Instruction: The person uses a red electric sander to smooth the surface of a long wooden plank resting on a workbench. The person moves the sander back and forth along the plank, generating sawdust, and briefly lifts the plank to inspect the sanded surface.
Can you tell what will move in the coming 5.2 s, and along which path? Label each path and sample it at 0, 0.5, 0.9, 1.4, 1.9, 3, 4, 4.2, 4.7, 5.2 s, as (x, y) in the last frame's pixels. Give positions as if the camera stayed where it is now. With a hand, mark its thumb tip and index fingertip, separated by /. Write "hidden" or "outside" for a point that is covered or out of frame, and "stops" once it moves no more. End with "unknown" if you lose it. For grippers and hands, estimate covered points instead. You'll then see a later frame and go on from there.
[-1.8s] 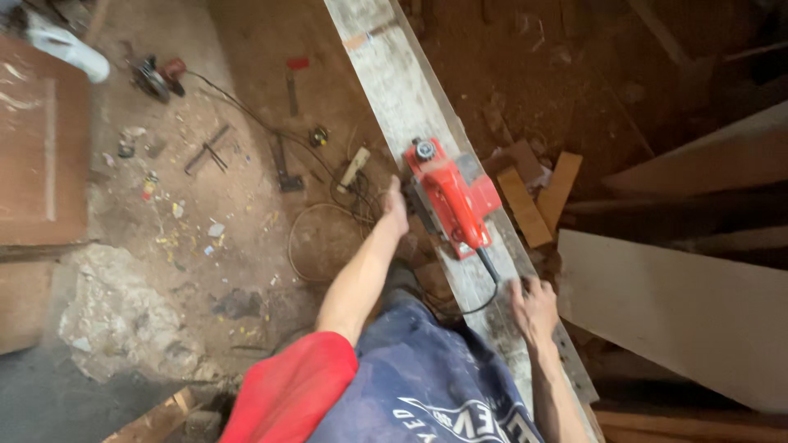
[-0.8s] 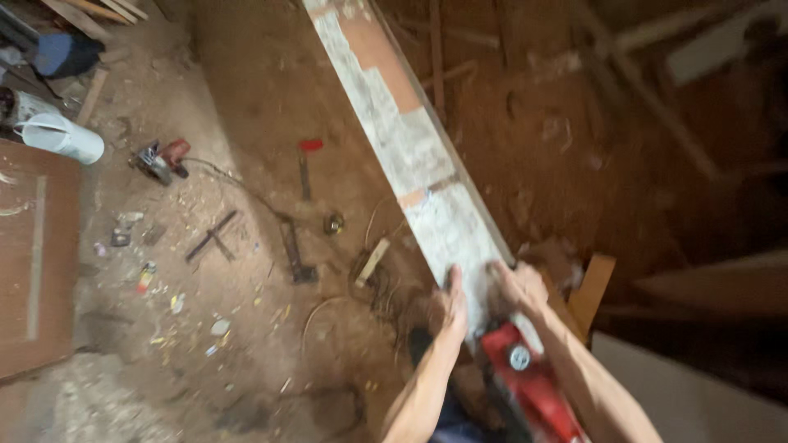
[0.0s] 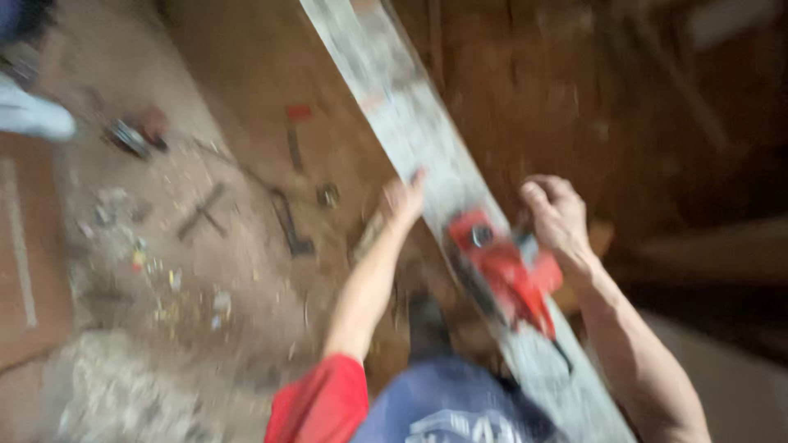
red electric planer: (505, 273) (505, 275) (575, 381) (491, 308) (496, 327) (477, 180) (507, 267) (541, 373) (466, 250) (516, 289)
long wooden plank with white paint: (425, 145) outside stops
black power cord: (566, 364) (566, 364) (566, 364) (566, 364) hidden (517, 333) hidden hidden (465, 379) (473, 395)
left hand: (423, 166)/(406, 188) (406, 247)/(398, 243) (419, 328)/(420, 324) (426, 327)/(430, 325) (431, 327)/(435, 318) (468, 276)/(451, 269) (424, 296)/(429, 287) (433, 316)/(436, 311) (493, 357)/(487, 360) (440, 360)/(433, 354)
right hand: (530, 192)/(531, 186) (522, 292)/(507, 288) (589, 405)/(574, 402) (510, 315)/(483, 311) (505, 340)/(485, 324) (464, 184)/(467, 169) (513, 292)/(525, 265) (553, 420)/(559, 385) (471, 266)/(478, 243) (525, 302)/(539, 283)

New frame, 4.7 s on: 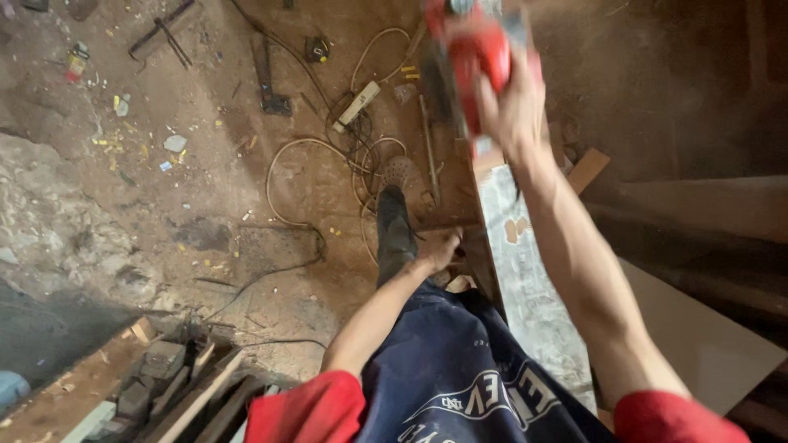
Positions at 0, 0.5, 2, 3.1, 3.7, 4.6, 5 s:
red electric planer: (478, 64) (526, 137) (559, 342) outside outside (550, 406) (593, 397)
black power cord: (428, 240) (430, 240) (458, 373) outside outside outside outside
left hand: (463, 228)/(454, 237) (406, 219)/(400, 213) (433, 335)/(420, 332) (450, 424)/(438, 420) (464, 417)/(454, 407) (442, 384)/(433, 384) (444, 392)/(437, 387)
right hand: (481, 73)/(501, 37) (529, 139)/(555, 116) (577, 345)/(577, 312) outside outside (548, 424)/(564, 400) (591, 413)/(608, 389)

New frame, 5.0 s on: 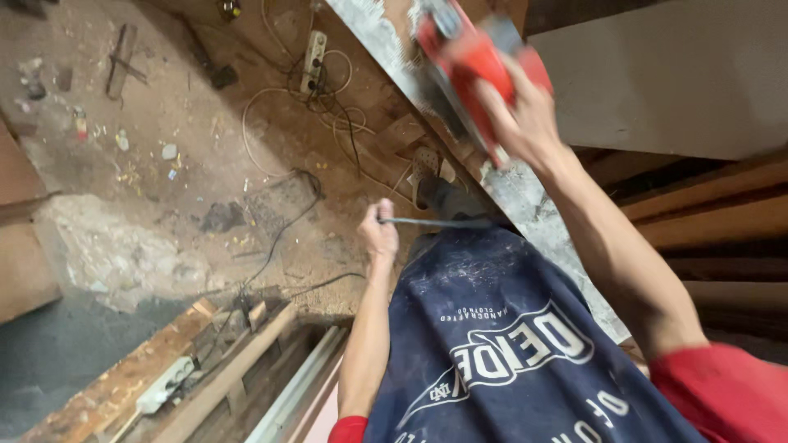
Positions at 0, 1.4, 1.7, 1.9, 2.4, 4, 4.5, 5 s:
red electric planer: (478, 74) (581, 174) (616, 233) (573, 166) hidden (595, 260) (581, 281) (644, 356)
black power cord: (419, 221) (600, 309) (600, 309) (600, 309) (600, 309) (657, 342) (616, 364) (582, 382)
left hand: (389, 200)/(390, 206) (469, 186)/(446, 174) (482, 182)/(454, 170) (481, 183)/(458, 167) (477, 184)/(453, 178) (505, 253)/(497, 241) (584, 304)/(587, 297) (535, 342)/(531, 328)
right hand: (483, 93)/(493, 57) (602, 205)/(606, 170) (638, 267)/(634, 233) (598, 196)/(593, 171) unknown

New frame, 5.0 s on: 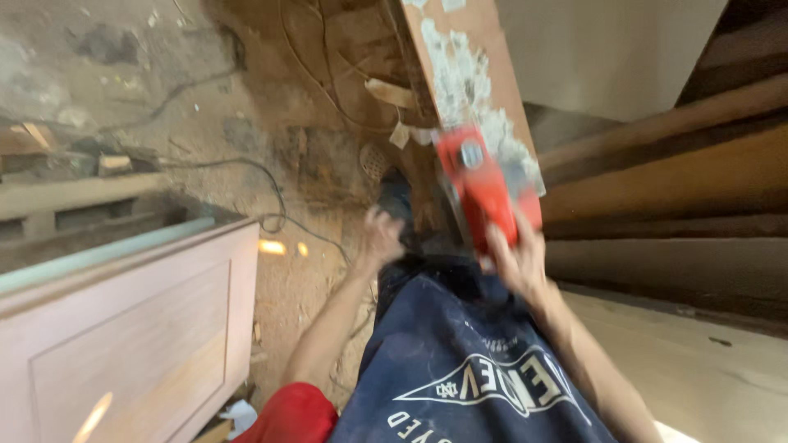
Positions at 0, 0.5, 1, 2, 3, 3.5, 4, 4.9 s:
red electric planer: (485, 199) (452, 10) (535, 209) outside outside outside outside outside
black power cord: (425, 252) (416, 163) (490, 240) (357, 93) outside outside outside outside
left hand: (401, 238)/(402, 224) (374, 166)/(365, 167) (456, 207)/(446, 187) (337, 104)/(332, 111) outside (325, 24)/(322, 26) outside outside
right hand: (486, 217)/(497, 185) outside (532, 242)/(554, 213) outside unknown

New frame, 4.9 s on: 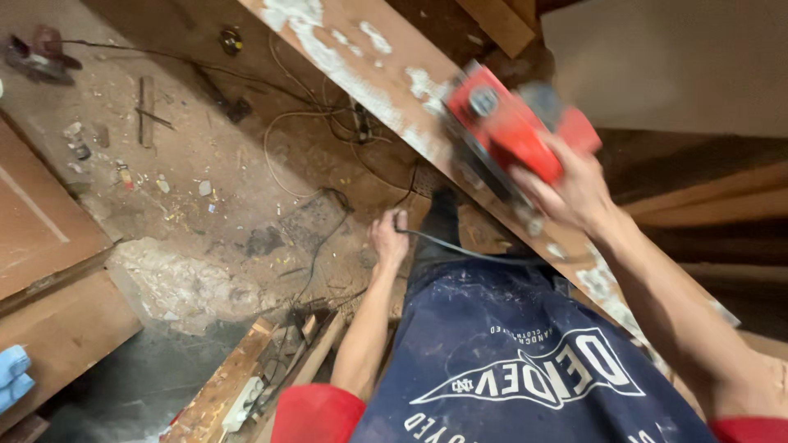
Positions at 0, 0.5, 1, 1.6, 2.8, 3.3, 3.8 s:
red electric planer: (515, 133) outside (439, 156) outside outside outside outside
black power cord: (437, 242) (374, 213) (426, 241) (259, 156) hidden hidden outside
left hand: (402, 214)/(398, 212) (358, 221)/(360, 222) (372, 213)/(371, 214) (220, 177)/(227, 176) outside outside outside
right hand: (520, 176)/(530, 140) (296, 8)/outside (443, 186)/(448, 147) outside outside outside outside

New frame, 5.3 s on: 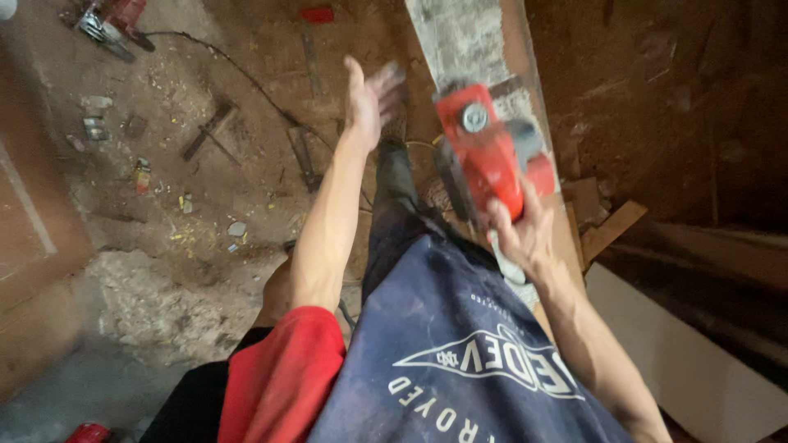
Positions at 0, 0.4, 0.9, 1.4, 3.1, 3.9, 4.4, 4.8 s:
red electric planer: (490, 160) (457, 49) (550, 195) (538, 60) hidden (438, 43) (477, 167) hidden
left hand: (347, 61)/(394, 63) (357, 54)/(374, 44) (473, 89)/(477, 80) outside/(491, 13) (374, 26)/(389, 37) (364, 133)/(370, 132) (360, 145)/(366, 144) (360, 119)/(369, 119)
right hand: (489, 195)/(508, 156) (460, 70)/(480, 32) (548, 231)/(572, 200) (537, 71)/(552, 36) unknown

